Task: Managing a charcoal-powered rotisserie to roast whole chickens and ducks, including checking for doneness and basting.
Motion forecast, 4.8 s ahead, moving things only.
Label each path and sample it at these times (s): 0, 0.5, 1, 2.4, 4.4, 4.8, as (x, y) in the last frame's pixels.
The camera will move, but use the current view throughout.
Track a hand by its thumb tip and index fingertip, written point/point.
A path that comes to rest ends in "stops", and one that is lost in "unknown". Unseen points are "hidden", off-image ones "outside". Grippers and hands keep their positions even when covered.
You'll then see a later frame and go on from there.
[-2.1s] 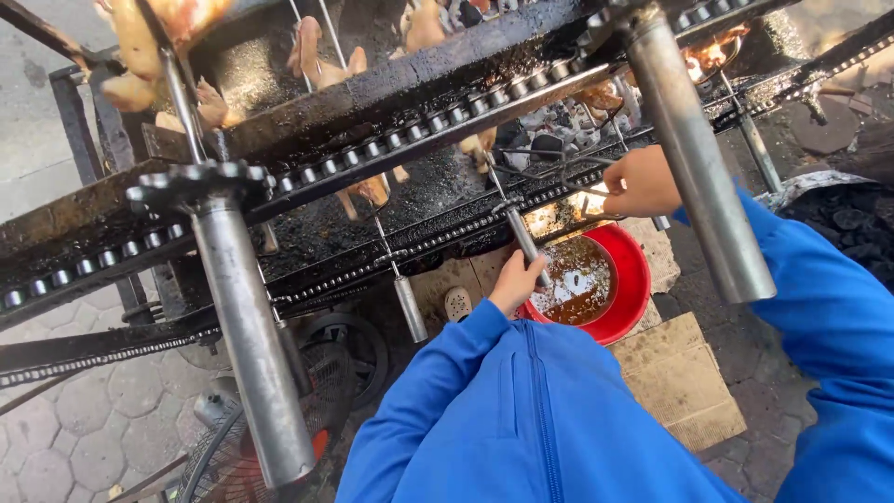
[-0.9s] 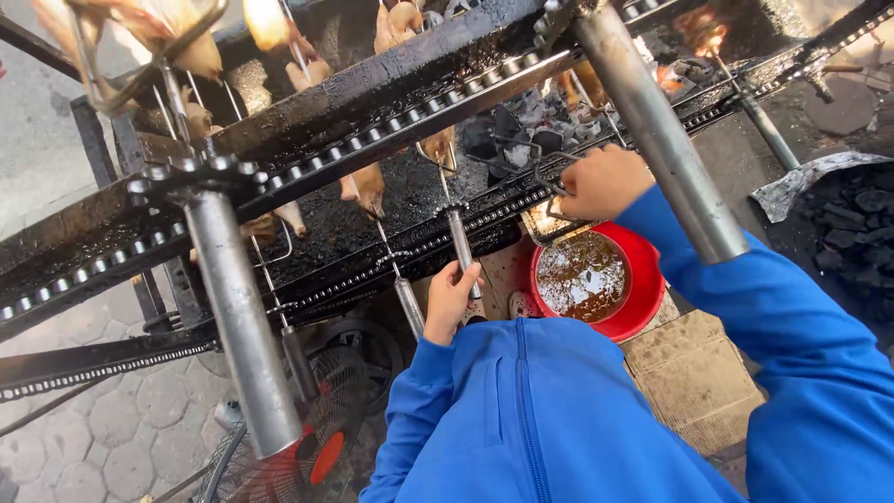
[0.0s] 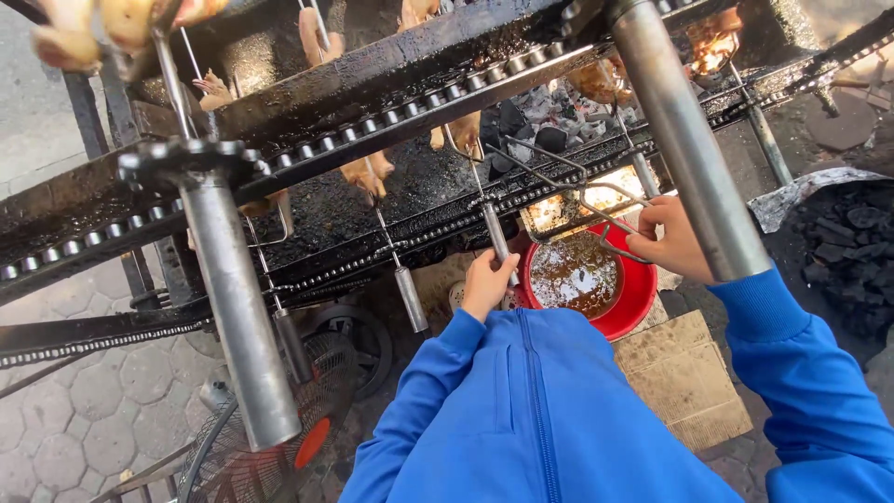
metal tongs: (580, 193) (566, 180) (535, 178) (612, 192) (719, 97) (728, 129)
left hand: (515, 255)/(511, 260) (513, 255)/(508, 261) (514, 258)/(510, 263) (538, 251)/(532, 253) (518, 267)/(515, 257) (516, 264)/(509, 255)
right hand: (630, 239)/(658, 243) (618, 224)/(643, 230) (567, 205)/(584, 202) (668, 252)/(705, 257) (835, 113)/(858, 92) (766, 177)/(799, 178)

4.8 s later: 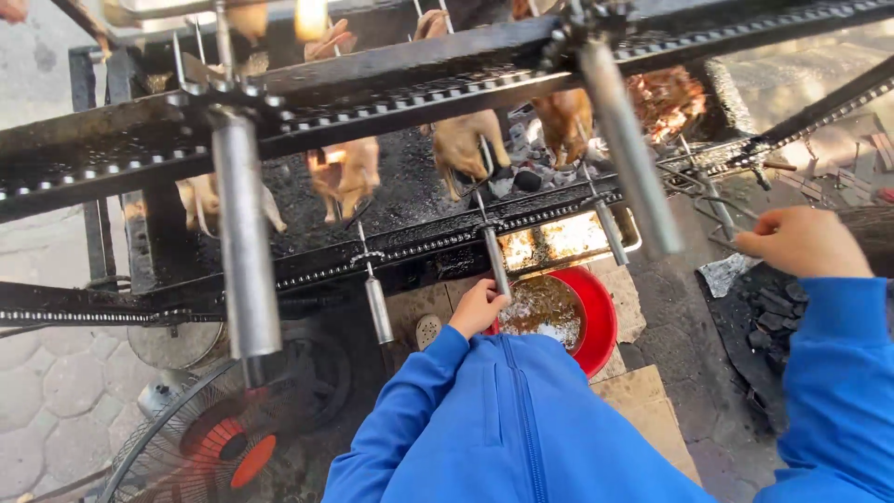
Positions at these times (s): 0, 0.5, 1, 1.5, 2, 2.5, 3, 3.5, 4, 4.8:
metal tongs: (705, 196) (670, 254) (681, 250) (605, 301) (573, 334) (420, 473) outside (222, 489) hidden hidden
left hand: (506, 298)/(498, 288) (491, 316)/(476, 288) (479, 389)/(465, 362) (467, 421)/(452, 394) (458, 432)/(443, 410) outside outside outside outside (454, 501)/(442, 485)
right hand: (736, 241)/(763, 245) (684, 331)/(692, 343) (679, 319)/(676, 332) (617, 390)/(610, 401) (593, 403)/(588, 418) (456, 467)/(471, 468) outside (232, 483)/(219, 483) (444, 466)/(438, 464) (594, 450)/(585, 443)

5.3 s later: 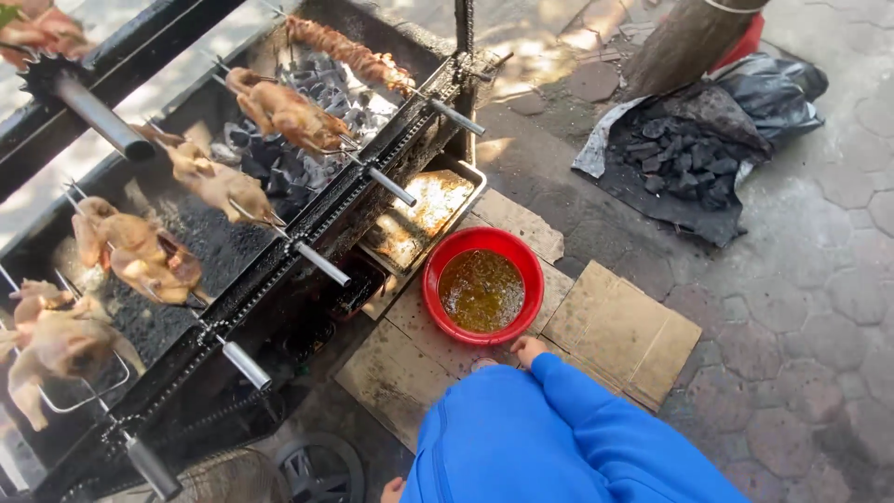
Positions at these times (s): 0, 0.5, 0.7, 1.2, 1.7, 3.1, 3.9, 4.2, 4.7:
three-pronged spit of meat chunks: (356, 59) (356, 59) (356, 59) (356, 59) (408, 83) (463, 163) (472, 158) (470, 153) (463, 159)
left hand: (402, 458)/(392, 454) (399, 432)/(395, 428) (429, 424)/(423, 422) (471, 415)/(463, 414) (460, 330)/(452, 324) (491, 376)/(484, 369) (491, 376)/(484, 368) (523, 361)/(518, 353) (549, 296)/(576, 296)
right hand: (521, 349)/(512, 347) (509, 217)/(501, 217) (489, 134)/(484, 126) (446, 135)/(451, 124) (537, 210)/(537, 203) (581, 286)/(579, 280) (578, 267)/(599, 279) (570, 273)/(585, 278) (574, 304)/(564, 301)

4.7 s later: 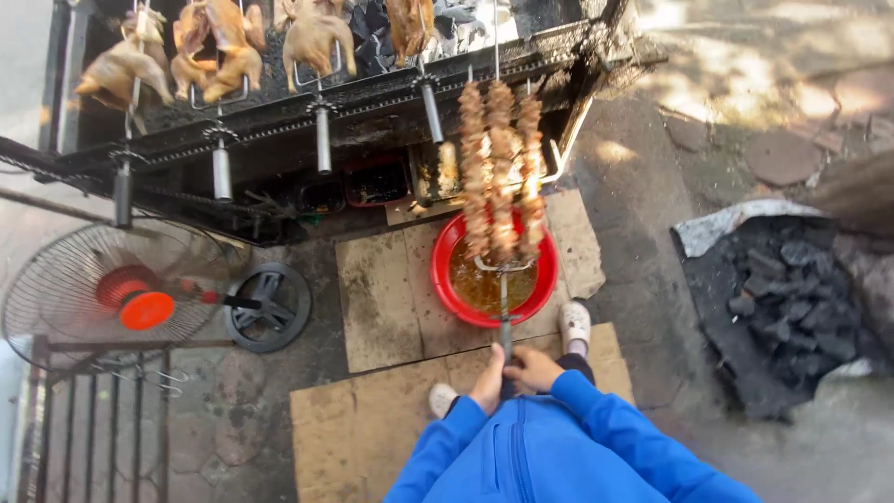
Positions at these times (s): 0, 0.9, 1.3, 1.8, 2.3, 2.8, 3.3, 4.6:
three-pronged spit of meat chunks: (501, 175) (490, 160) (489, 156) (492, 177) (474, 177) (479, 179) stops
small knife: hidden (602, 90) (595, 146) (499, 119) (480, 121) hidden hidden hidden
left hand: (496, 344)/(521, 363) (523, 372)/(513, 389) (519, 359)/(507, 372) (515, 363)/(496, 363) (508, 356)/(491, 357) (508, 359)/(495, 358) (508, 359)/(493, 361) (510, 363)/(523, 375)
right hand: (505, 371)/(505, 359) (612, 79)/(609, 82) (605, 159)/(595, 155) (525, 121)/(509, 111) (495, 116)/(479, 108) (490, 122)/(476, 116) (498, 125)/(485, 118) (487, 118)/(477, 115)

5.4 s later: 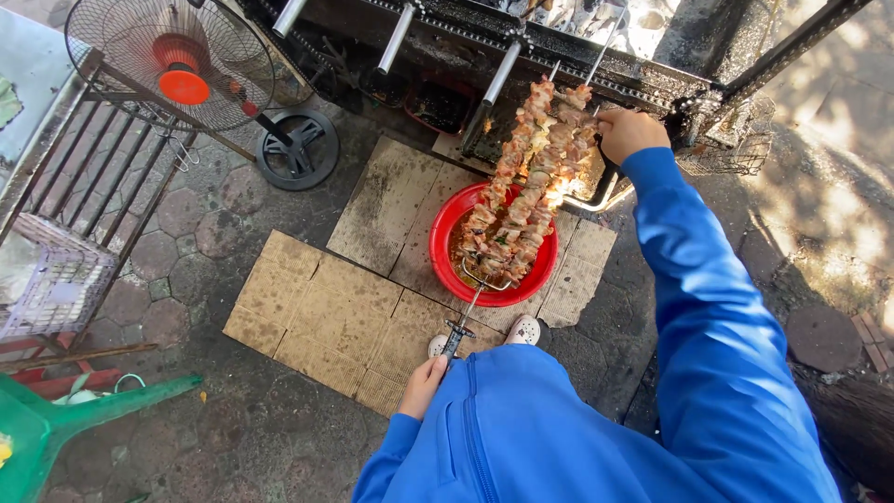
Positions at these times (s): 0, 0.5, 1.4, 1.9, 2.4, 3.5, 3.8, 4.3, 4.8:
three-pronged spit of meat chunks: (528, 184) (532, 187) (520, 190) (529, 197) (522, 189) (538, 155) (620, 84) outside outside
small knife: (584, 120) (569, 142) (601, 162) (569, 222) (552, 188) (634, 266) (686, 265) (784, 220) (745, 200)
left hand: (442, 359)/(448, 369) (441, 350)/(447, 370) (436, 354)/(436, 363) (444, 354)/(432, 343) (439, 343)/(433, 332) (460, 351)/(452, 343) (521, 286)/(516, 279) (636, 141)/(625, 140) (613, 152)/(596, 141)
right hand: (606, 124)/(599, 120) (588, 164)/(586, 154) (616, 194)/(616, 181) (588, 226)/(596, 228) (565, 204)/(571, 209) (634, 299)/(613, 303) (652, 299)/(655, 288) (755, 261)/(751, 255) (742, 221)/(754, 220)

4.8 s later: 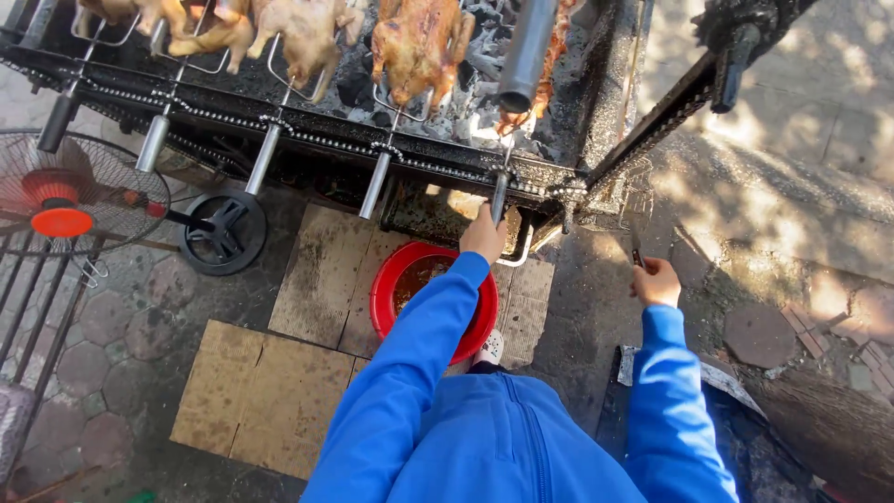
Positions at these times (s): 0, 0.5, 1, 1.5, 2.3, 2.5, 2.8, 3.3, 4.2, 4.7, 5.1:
three-pronged spit of meat chunks: (542, 70) (530, 33) stops
left hand: (503, 223)/(488, 212) (432, 283)/(437, 285) (320, 362)/(312, 330) (209, 322)/(240, 300) (245, 208)/(259, 194) (216, 184)/(245, 169) (178, 160)/(187, 147) (244, 131)/(233, 109) (257, 115)/(251, 92) (265, 122)/(259, 105) (263, 127)/(256, 108)
right hand: (637, 266)/(649, 261) (626, 257)/(617, 254) (321, 318)/(288, 338) (254, 330)/(254, 304) (186, 259)/(194, 230) (160, 236)/(172, 195) (259, 191)/(289, 164) (293, 162)/(326, 144) (314, 151)/(336, 129) (351, 148)/(362, 149) (352, 166)/(363, 167)

